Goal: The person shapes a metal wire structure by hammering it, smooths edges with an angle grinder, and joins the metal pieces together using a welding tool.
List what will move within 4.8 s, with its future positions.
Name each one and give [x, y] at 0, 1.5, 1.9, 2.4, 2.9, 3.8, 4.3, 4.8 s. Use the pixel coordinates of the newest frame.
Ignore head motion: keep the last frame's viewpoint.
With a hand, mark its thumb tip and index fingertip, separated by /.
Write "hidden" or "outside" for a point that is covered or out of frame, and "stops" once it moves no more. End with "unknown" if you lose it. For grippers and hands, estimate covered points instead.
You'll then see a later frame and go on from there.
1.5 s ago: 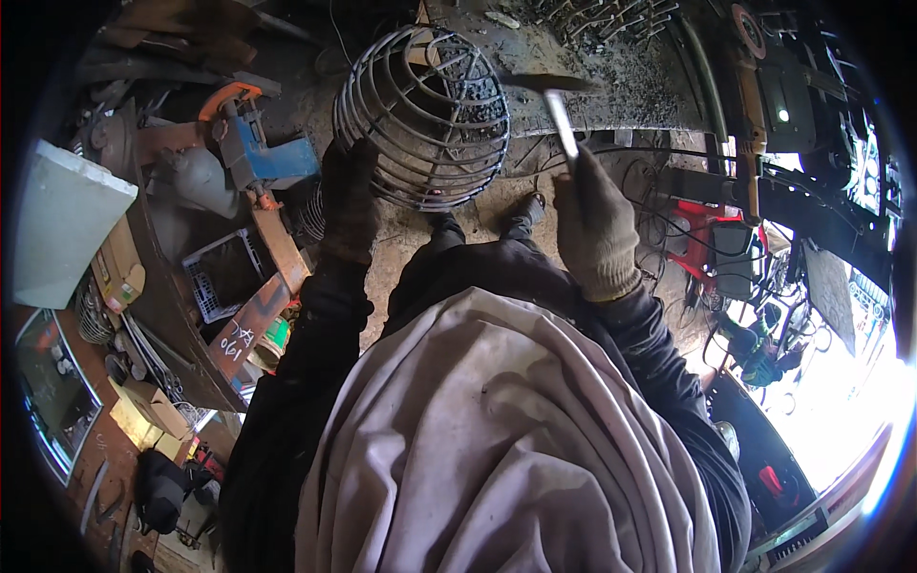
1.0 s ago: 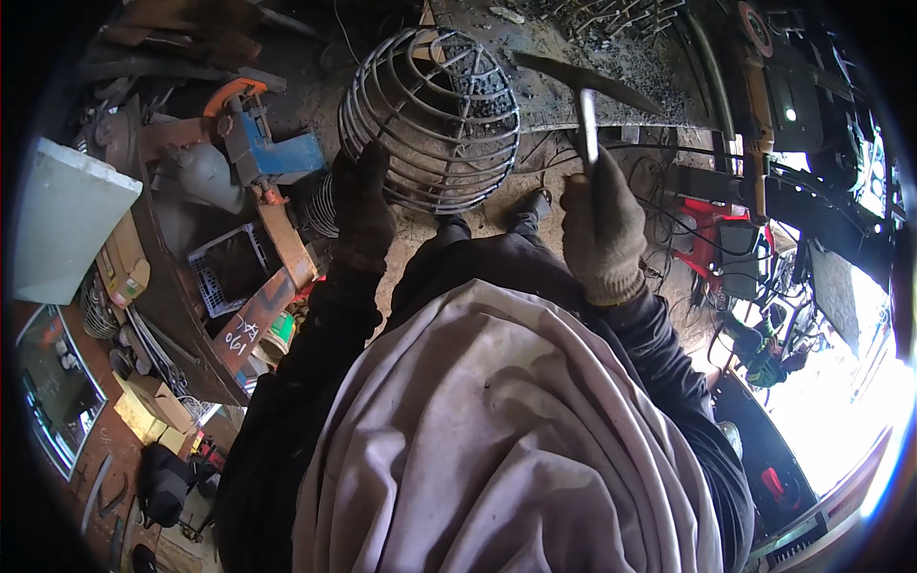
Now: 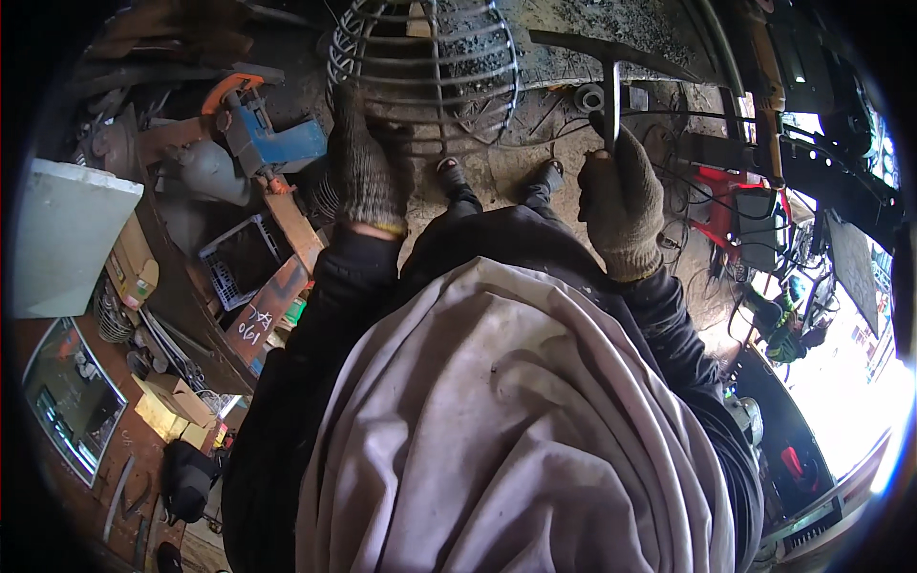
dome-shaped wire cage: [424, 69] [425, 54] [425, 54] [424, 51] [424, 51] [422, 50] [391, 40] [402, 28]
metal chipping hammer: [612, 92] [606, 105] [626, 116] [572, 118] [571, 116] [581, 101] [715, 76] [694, 24]
left hand: [347, 92]/[376, 87] [344, 89]/[382, 93] [344, 94]/[385, 89] [345, 90]/[385, 85] [354, 93]/[388, 89] [350, 93]/[387, 96] [309, 91]/[332, 80] [266, 73]/[298, 40]
right hand: [598, 155]/[594, 128] [587, 167]/[599, 124] [598, 174]/[603, 134] [586, 181]/[593, 137] [581, 181]/[588, 132] [586, 167]/[592, 129] [699, 101]/[686, 105] [684, 44]/[683, 34]

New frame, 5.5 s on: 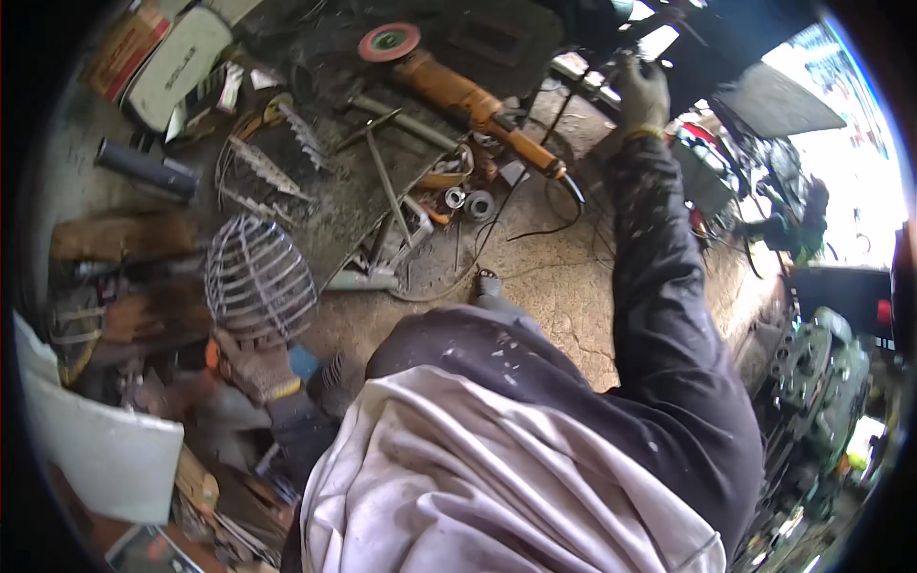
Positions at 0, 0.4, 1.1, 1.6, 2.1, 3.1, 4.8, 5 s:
dome-shaped wire cage: [261, 281] [260, 279] [262, 277] [260, 275] [271, 280] [271, 302] [273, 297] [272, 294]
welding electrode holder: [640, 39] [613, 24] [702, 89] [689, 266] [458, 314] [382, 333] [373, 321] [376, 320]
left hand: [217, 337]/[228, 314] [221, 333]/[232, 318] [227, 321]/[230, 302] [207, 304]/[225, 283] [213, 293]/[222, 284] [219, 298]/[221, 287] [211, 289]/[222, 284] [210, 291]/[225, 286]
right hand: [613, 57]/[624, 60] [592, 54]/[604, 55] [694, 56]/[700, 62] [649, 276]/[665, 251] [438, 356]/[456, 318] [376, 357]/[389, 324] [369, 346]/[380, 320] [373, 350]/[379, 323]

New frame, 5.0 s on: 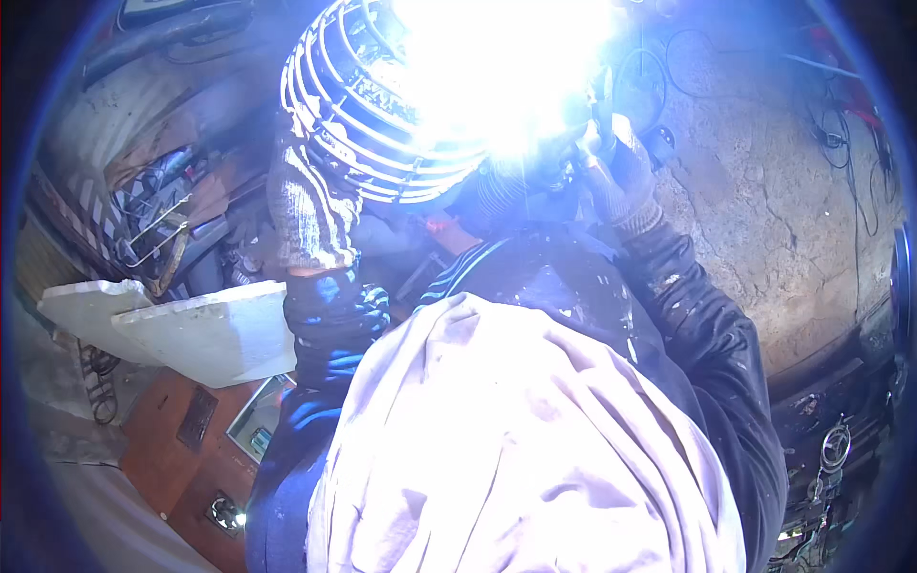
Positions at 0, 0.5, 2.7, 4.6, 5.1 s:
dome-shaped wire cage: [397, 92] [397, 91] [398, 84] [413, 82] [399, 85]
welding electrode holder: [576, 120] [574, 112] [579, 94] [626, 94] [653, 83]
left hand: [284, 115]/[316, 103] [283, 120]/[316, 104] [305, 116]/[323, 92] [283, 118]/[321, 92] [284, 127]/[323, 98]
right hand: [572, 165]/[580, 124] [581, 160]/[586, 125] [591, 137]/[581, 107] [621, 129]/[612, 95] [645, 144]/[642, 112]

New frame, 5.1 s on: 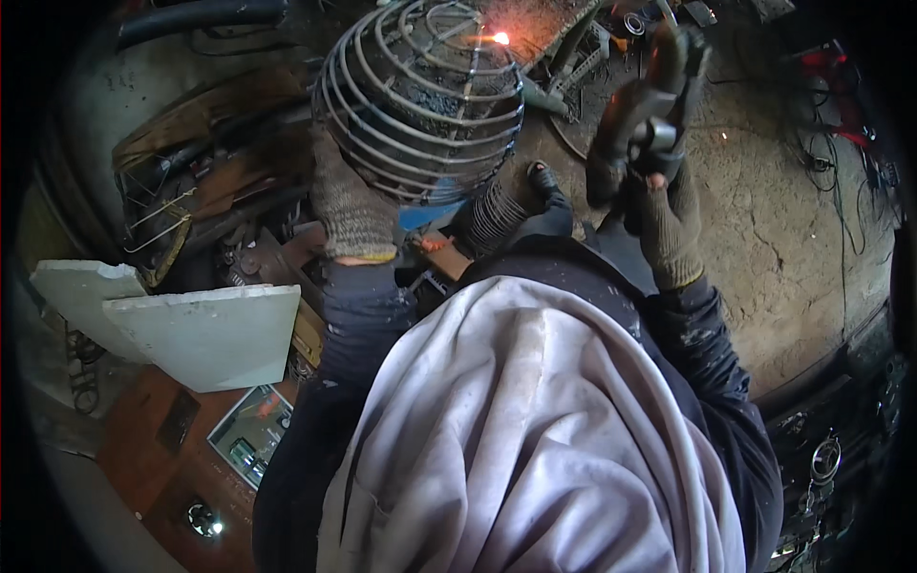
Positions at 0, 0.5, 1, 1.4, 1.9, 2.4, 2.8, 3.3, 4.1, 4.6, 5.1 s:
welding electrode holder: [653, 115] [596, 137] [589, 129] [586, 128] [579, 127] [576, 126] [573, 127] [577, 128] [575, 124] [589, 129] [582, 124]
left hand: [308, 127]/[345, 104] [314, 145]/[349, 119] [324, 131]/[348, 118] [332, 130]/[344, 118] [330, 124]/[347, 110] [331, 126]/[349, 113] [326, 127]/[353, 113] [332, 127]/[352, 112] [334, 136]/[344, 121] [337, 120]/[344, 115] [336, 124]/[346, 116]
right hand: [643, 169]/[641, 141] [602, 184]/[599, 158] [590, 179]/[596, 151] [585, 177]/[591, 144] [580, 178]/[586, 148] [579, 176]/[587, 145] [575, 176]/[590, 139] [580, 176]/[593, 142] [578, 176]/[595, 139] [594, 172]/[602, 148] [590, 171]/[598, 143]

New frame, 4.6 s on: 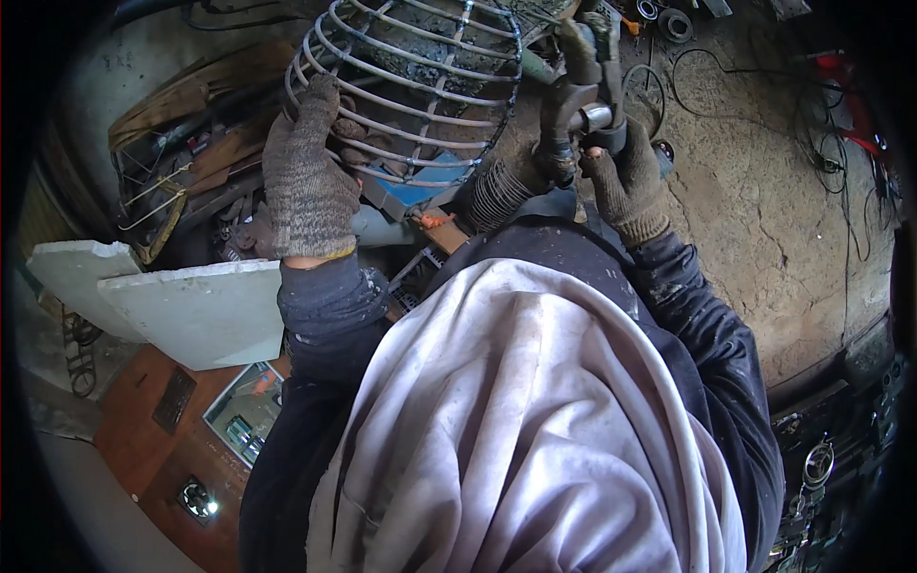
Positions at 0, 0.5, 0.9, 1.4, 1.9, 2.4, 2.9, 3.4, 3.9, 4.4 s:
dome-shaped wire cage: [404, 80] [405, 82] [406, 81] [401, 81] [400, 77] [403, 74] [405, 72] [385, 77] [384, 70] [394, 66]
welding electrode holder: [586, 100] [578, 96] [578, 96] [574, 94] [566, 92] [566, 92] [568, 87] [585, 90] [579, 97] [605, 101]
left hand: [320, 86]/[331, 83] [321, 91]/[333, 86] [321, 98]/[333, 88] [322, 90]/[327, 89] [318, 80]/[329, 78] [321, 82]/[333, 79] [320, 85]/[335, 77] [297, 76]/[308, 73] [288, 58]/[300, 59] [305, 77]/[314, 73]
right hand: [590, 144]/[599, 121] [586, 143]/[596, 115] [581, 146]/[596, 112] [582, 144]/[596, 113] [582, 137]/[601, 105] [581, 136]/[606, 99] [583, 133]/[601, 101] [600, 137]/[596, 119] [591, 144]/[590, 119] [609, 147]/[606, 123]

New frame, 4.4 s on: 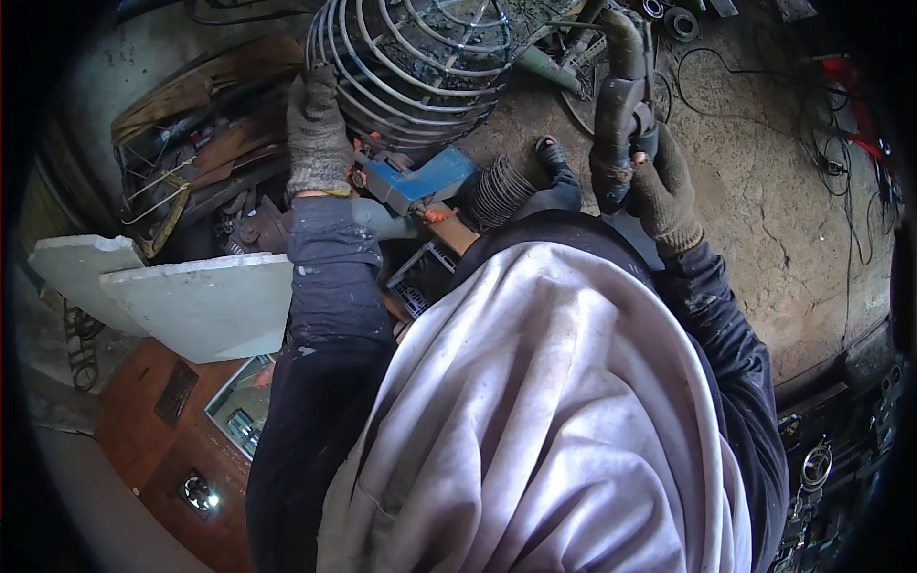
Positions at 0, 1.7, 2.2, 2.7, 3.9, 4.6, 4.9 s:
dome-shaped wire cage: [410, 60] [388, 72] [390, 66] [393, 65] [413, 93] [404, 105] [402, 106]
metal chipping hammer: hidden outside outside outside outside [450, 37] [428, 54]
left hand: [318, 70]/[326, 66] [331, 89]/[345, 81] [318, 96]/[325, 91] [329, 84]/[329, 84] [362, 139]/[387, 115] [373, 149]/[381, 135] [372, 150]/[379, 137]

